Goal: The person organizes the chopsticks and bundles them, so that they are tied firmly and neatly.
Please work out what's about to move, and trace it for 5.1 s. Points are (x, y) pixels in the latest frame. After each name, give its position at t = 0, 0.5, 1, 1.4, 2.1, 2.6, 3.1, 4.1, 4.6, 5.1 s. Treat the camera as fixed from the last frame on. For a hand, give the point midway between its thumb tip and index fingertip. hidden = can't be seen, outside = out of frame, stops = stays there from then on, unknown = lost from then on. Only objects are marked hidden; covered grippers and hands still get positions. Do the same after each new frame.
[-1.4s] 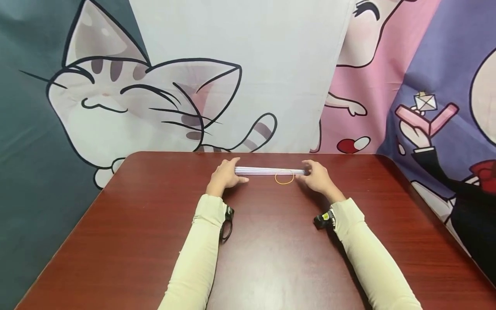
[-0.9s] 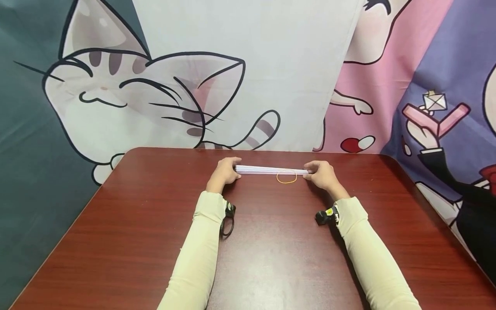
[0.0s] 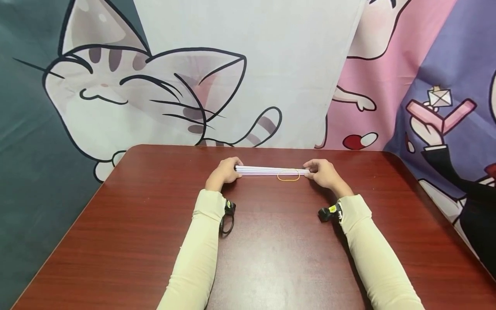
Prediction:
bunch of white chopsticks: (273, 171) (273, 173) (274, 174) (273, 175) (273, 160) (271, 159) (270, 170) (274, 176) (272, 175) (274, 164)
yellow rubber band: (288, 176) (288, 176) (288, 176) (288, 176) (292, 163) (289, 181) stops
left hand: (241, 170) (241, 174) (240, 175) (239, 175) (237, 160) (236, 157) (237, 168) (241, 182) (241, 182) (242, 161)
right hand: (305, 171) (304, 175) (303, 177) (304, 177) (306, 162) (305, 160) (303, 173) (304, 177) (305, 171) (311, 164)

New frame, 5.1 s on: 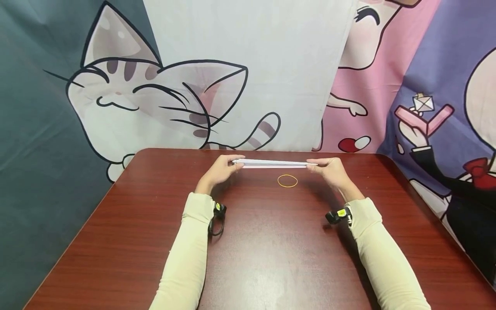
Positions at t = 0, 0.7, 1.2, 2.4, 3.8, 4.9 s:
bunch of white chopsticks: (274, 164) (275, 157) (277, 157) (276, 158) (276, 158) (274, 151)
left hand: (244, 162) (244, 153) (244, 151) (251, 154) (250, 156) (259, 151)
right hand: (308, 164) (302, 156) (303, 153) (298, 158) (298, 158) (295, 152)

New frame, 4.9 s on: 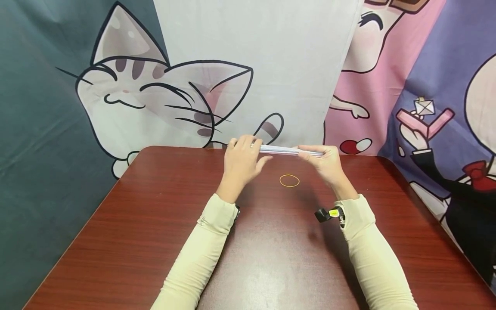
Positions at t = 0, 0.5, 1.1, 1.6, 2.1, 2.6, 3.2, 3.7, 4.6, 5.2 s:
bunch of white chopsticks: (277, 151) (278, 153) (276, 152) (276, 151) (270, 148) (267, 146) (264, 144) (265, 145) (266, 148) (263, 141)
yellow rubber band: (289, 181) (289, 181) (289, 181) (289, 181) (289, 181) (289, 180) (321, 147) (317, 145) (301, 147) (303, 146)
left hand: (264, 150) (263, 152) (261, 152) (260, 151) (256, 149) (253, 145) (249, 145) (250, 145) (252, 149) (248, 144)
right hand: (299, 151) (298, 153) (299, 153) (300, 154) (311, 142) (298, 181) (321, 140) (312, 142) (297, 147) (301, 145)

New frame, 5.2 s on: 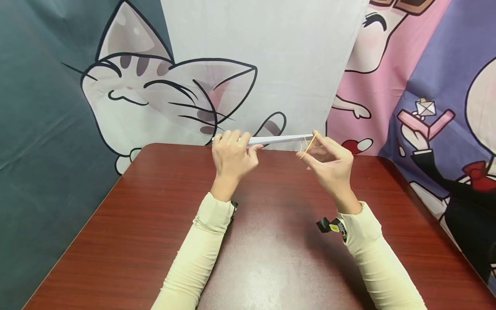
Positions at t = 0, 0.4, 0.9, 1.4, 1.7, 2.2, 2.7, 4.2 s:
yellow rubber band: (308, 145) (310, 140) (313, 137) (308, 142) (306, 145) (307, 146) (299, 154) (313, 145)
right hand: (306, 143) (311, 134) (311, 133) (303, 139) (300, 143) (301, 145) (295, 155) (309, 140)

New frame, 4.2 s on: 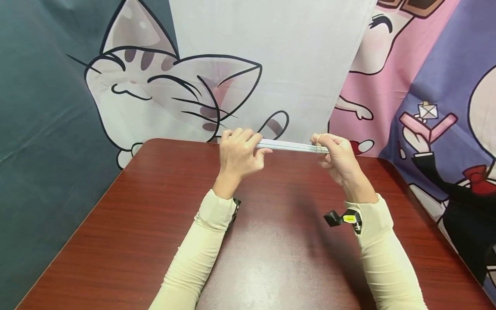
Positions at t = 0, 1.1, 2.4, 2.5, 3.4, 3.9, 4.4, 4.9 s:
bunch of white chopsticks: (275, 145) (280, 147) (282, 144) (283, 144) (280, 140) (285, 143) (289, 146) (295, 148)
yellow rubber band: (319, 145) (316, 150) (307, 146) (304, 145) (296, 142) (295, 144) (295, 147) (302, 149)
left hand: (263, 143) (266, 145) (268, 145) (268, 144) (268, 140) (275, 141) (278, 145) (267, 148)
right hand: (313, 140) (311, 148) (305, 149) (302, 147) (301, 142) (305, 141) (316, 151) (324, 152)

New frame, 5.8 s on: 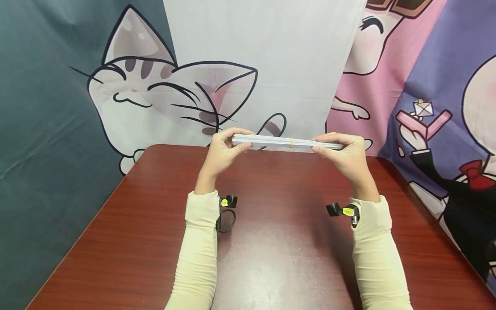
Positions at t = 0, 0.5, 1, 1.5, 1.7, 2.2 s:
bunch of white chopsticks: (287, 142) (282, 137) (277, 146) (272, 154) (272, 158) (271, 163)
yellow rubber band: (292, 143) (286, 138) (279, 146) (274, 154) (274, 158) (273, 163)
left hand: (250, 140) (244, 129) (245, 140) (243, 148) (242, 151) (242, 158)
right hand: (316, 145) (314, 139) (308, 146) (303, 155) (302, 159) (302, 163)

